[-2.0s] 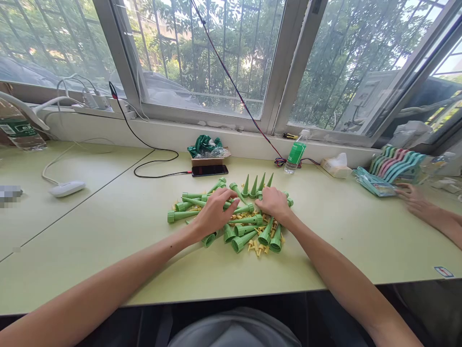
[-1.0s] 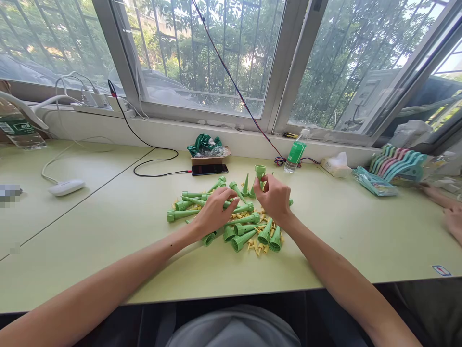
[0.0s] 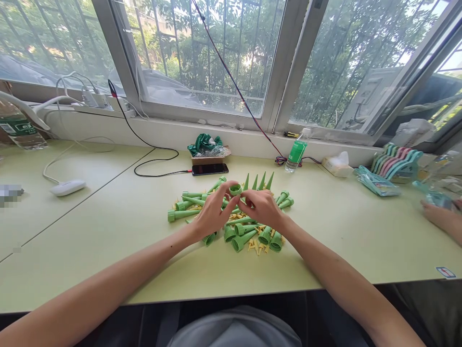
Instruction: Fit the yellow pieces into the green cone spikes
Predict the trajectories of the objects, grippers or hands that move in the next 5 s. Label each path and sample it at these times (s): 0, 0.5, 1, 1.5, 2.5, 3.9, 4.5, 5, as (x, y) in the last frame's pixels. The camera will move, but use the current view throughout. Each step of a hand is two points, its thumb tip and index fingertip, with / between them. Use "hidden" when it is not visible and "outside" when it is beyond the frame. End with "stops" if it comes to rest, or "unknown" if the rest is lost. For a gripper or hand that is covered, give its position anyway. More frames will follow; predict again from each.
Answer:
right hand: (239, 200)/(241, 203) (251, 192)/(252, 197) (261, 206)/(259, 210) (260, 209)/(258, 212) (261, 207)/(262, 208) (245, 196)/(240, 195) stops

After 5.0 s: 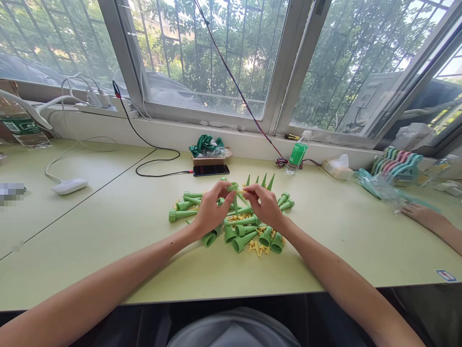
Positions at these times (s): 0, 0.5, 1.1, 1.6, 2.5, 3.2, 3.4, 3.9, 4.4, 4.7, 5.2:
left hand: (235, 193)/(233, 189) (242, 201)/(235, 186) (241, 201)/(234, 187) (241, 198)/(234, 191) (238, 195)/(232, 195) (239, 201)/(238, 195) (240, 204)/(240, 198) (229, 187)/(228, 187) (234, 190)/(234, 189) (238, 197)/(234, 189) (239, 198)/(236, 189)
right hand: (246, 194)/(243, 193) (245, 195)/(245, 196) (244, 196)/(245, 199) (244, 196)/(246, 202) (241, 200)/(241, 204) (245, 196)/(249, 205) (245, 196)/(253, 206) (246, 195)/(249, 203) (244, 197)/(245, 203) (242, 199)/(249, 208) (243, 197)/(252, 208)

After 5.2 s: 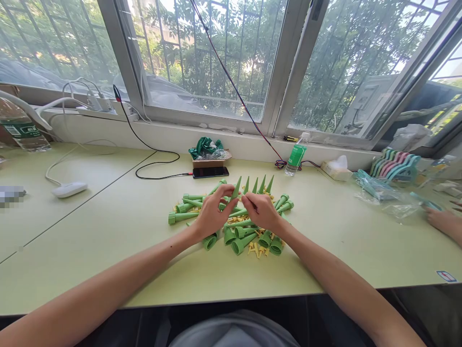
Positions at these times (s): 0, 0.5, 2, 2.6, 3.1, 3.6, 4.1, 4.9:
green cone spike: (236, 190) (235, 194) (238, 206) (237, 205) (237, 202) (238, 195) (235, 196) (240, 196)
left hand: (238, 200)/(236, 190) (230, 188)/(232, 197) (237, 198)/(235, 192) (238, 202)/(238, 195) (239, 201)/(237, 191) (226, 183)/(235, 209) (230, 185)/(238, 221) (240, 200)/(236, 211)
right hand: (243, 199)/(252, 210) (244, 196)/(245, 201) (244, 198)/(244, 203) (244, 198)/(247, 206) (245, 197)/(251, 207) (248, 195)/(247, 200) (247, 198)/(245, 202) (249, 196)/(249, 201)

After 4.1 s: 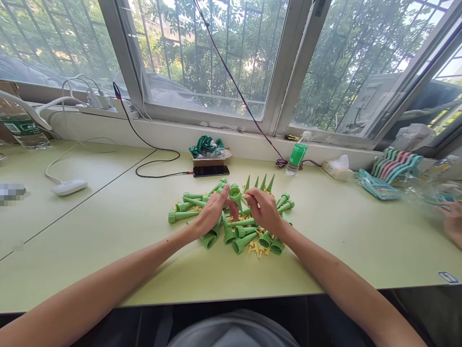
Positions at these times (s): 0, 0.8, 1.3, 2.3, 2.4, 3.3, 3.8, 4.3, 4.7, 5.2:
left hand: (231, 184)/(239, 220) (241, 199)/(236, 210) (245, 209)/(241, 203) (234, 187)/(235, 204) (236, 188)/(234, 206) (241, 200)/(234, 194) (240, 202)/(236, 193) (239, 200)/(236, 190) (233, 191)/(235, 208) (235, 191)/(231, 211)

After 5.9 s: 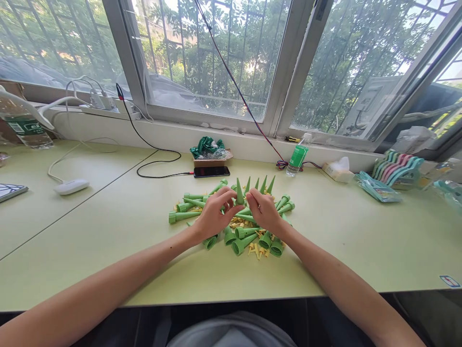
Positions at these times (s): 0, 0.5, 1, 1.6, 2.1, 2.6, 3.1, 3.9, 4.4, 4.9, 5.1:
left hand: (244, 207)/(240, 203) (241, 200)/(239, 192) (241, 194)/(230, 212) (244, 203)/(238, 202) (240, 206)/(242, 199) (236, 192)/(233, 208) (238, 193)/(226, 210) (243, 206)/(241, 204) (240, 200)/(238, 195) (241, 196)/(238, 212) (242, 197)/(235, 212)

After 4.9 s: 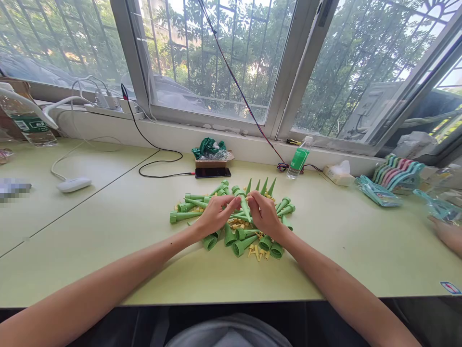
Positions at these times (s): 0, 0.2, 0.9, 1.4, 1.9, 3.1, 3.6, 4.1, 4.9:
left hand: (243, 198)/(239, 213) (243, 199)/(236, 213) (245, 205)/(238, 205) (245, 206)/(241, 204) (245, 206)/(243, 200) (236, 198)/(236, 196) (238, 194)/(225, 211) (244, 201)/(237, 210) (240, 206)/(247, 198)

